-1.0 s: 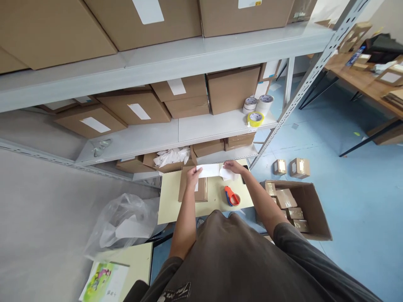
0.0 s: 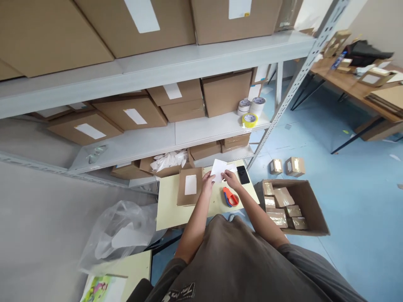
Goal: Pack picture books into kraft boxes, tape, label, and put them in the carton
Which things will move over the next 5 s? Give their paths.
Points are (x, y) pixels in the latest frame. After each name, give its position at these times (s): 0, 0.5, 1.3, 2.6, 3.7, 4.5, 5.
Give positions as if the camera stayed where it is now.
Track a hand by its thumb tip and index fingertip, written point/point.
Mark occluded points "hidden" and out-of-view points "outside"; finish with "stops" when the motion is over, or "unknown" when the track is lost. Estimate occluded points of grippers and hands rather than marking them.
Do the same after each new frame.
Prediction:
white shipping label: (219, 169) (220, 159) (218, 161) (208, 182) (129, 195) (192, 190) (197, 191)
left hand: (216, 175)/(214, 172) (222, 167)/(221, 167) (219, 169)/(218, 169) (211, 181)/(213, 184) (127, 201)/(132, 201) (189, 194)/(190, 198) (194, 197)/(195, 200)
right hand: (221, 173)/(223, 177) (231, 172)/(230, 173) (228, 174)/(228, 176) (210, 181)/(213, 183) (144, 166)/(148, 168) (192, 195)/(197, 199) (201, 198)/(205, 190)

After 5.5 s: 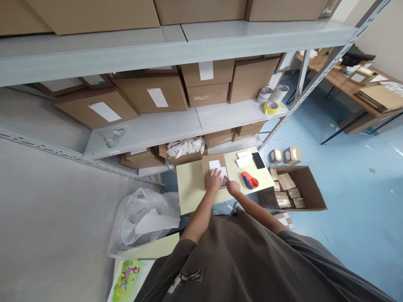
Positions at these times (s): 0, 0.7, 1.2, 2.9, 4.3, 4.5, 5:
small taped kraft box: (215, 170) (215, 170) (197, 175) hidden (305, 198) stops
left hand: (221, 178)/(221, 172) (219, 182)/(217, 172) (193, 187)/(188, 181) (323, 165)/(318, 158) (235, 168)/(230, 161) (238, 173)/(235, 167) (237, 179)/(235, 175)
right hand: (226, 182)/(227, 174) (221, 185)/(220, 179) (206, 188)/(208, 180) unknown

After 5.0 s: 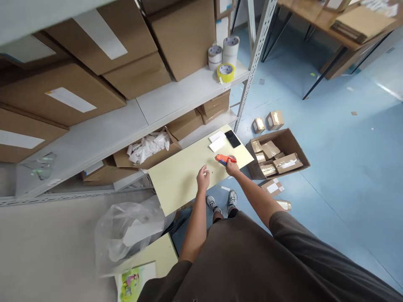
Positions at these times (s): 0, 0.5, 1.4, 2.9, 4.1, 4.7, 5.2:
orange and blue tape dispenser: (225, 160) (217, 152) (190, 127) (179, 92) stops
left hand: (208, 170)/(207, 165) (203, 151)/(203, 147) (165, 129)/(166, 125) (170, 153)/(172, 160) (216, 145)/(218, 146) stops
right hand: (226, 166)/(225, 161) (219, 161)/(221, 152) (194, 133)/(192, 125) (202, 143)/(197, 135) (236, 136)/(239, 130) (230, 142)/(234, 137) (230, 142)/(235, 136)

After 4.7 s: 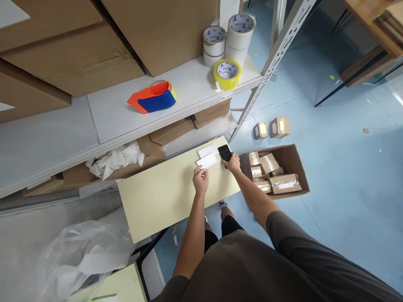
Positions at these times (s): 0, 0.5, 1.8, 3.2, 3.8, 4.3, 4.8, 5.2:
left hand: (205, 172)/(208, 171) (205, 171)/(209, 169) (175, 183)/(180, 179) outside outside outside outside outside/(84, 301)
right hand: (224, 160)/(230, 154) (224, 161)/(231, 153) (211, 164)/(214, 151) outside outside outside outside outside/(90, 291)

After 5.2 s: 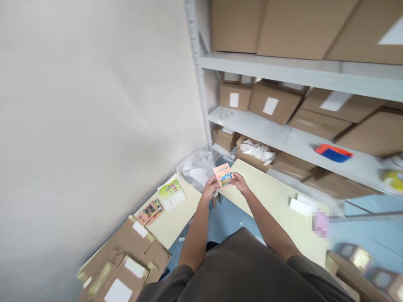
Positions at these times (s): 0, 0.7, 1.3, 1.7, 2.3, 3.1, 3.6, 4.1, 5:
small orange picture book: (224, 175) (283, 175) (280, 170) (290, 169) (285, 176) (266, 185) (240, 164) stops
left hand: (221, 181)/(219, 177) (273, 175)/(271, 170) (274, 171)/(274, 166) (288, 176)/(288, 169) (278, 175)/(277, 171) (261, 188)/(261, 186) (236, 167)/(238, 166) (245, 162)/(245, 157) (305, 166)/(304, 155)
right hand: (228, 179)/(229, 177) (284, 182)/(284, 178) (284, 177)/(285, 174) (289, 179)/(290, 171) (293, 183)/(293, 179) (271, 189)/(269, 190) (243, 165)/(242, 167) (260, 168)/(261, 166) (336, 160)/(341, 151)

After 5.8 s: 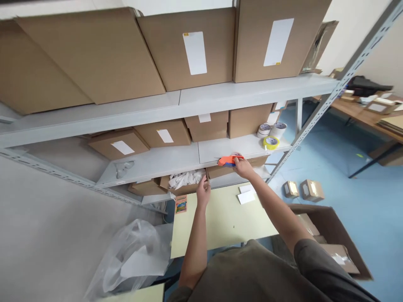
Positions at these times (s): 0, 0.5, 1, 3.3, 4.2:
orange and blue tape dispenser: (230, 161) (244, 205) (253, 215) (228, 240) (228, 240)
left hand: (209, 183)/(205, 175) (211, 206)/(210, 197) (224, 218)/(223, 210) (133, 284)/(137, 281) (125, 284)/(120, 282)
right hand: (232, 167)/(232, 160) (248, 212)/(246, 205) (256, 223)/(255, 219) (139, 275)/(135, 276) (142, 251)/(142, 251)

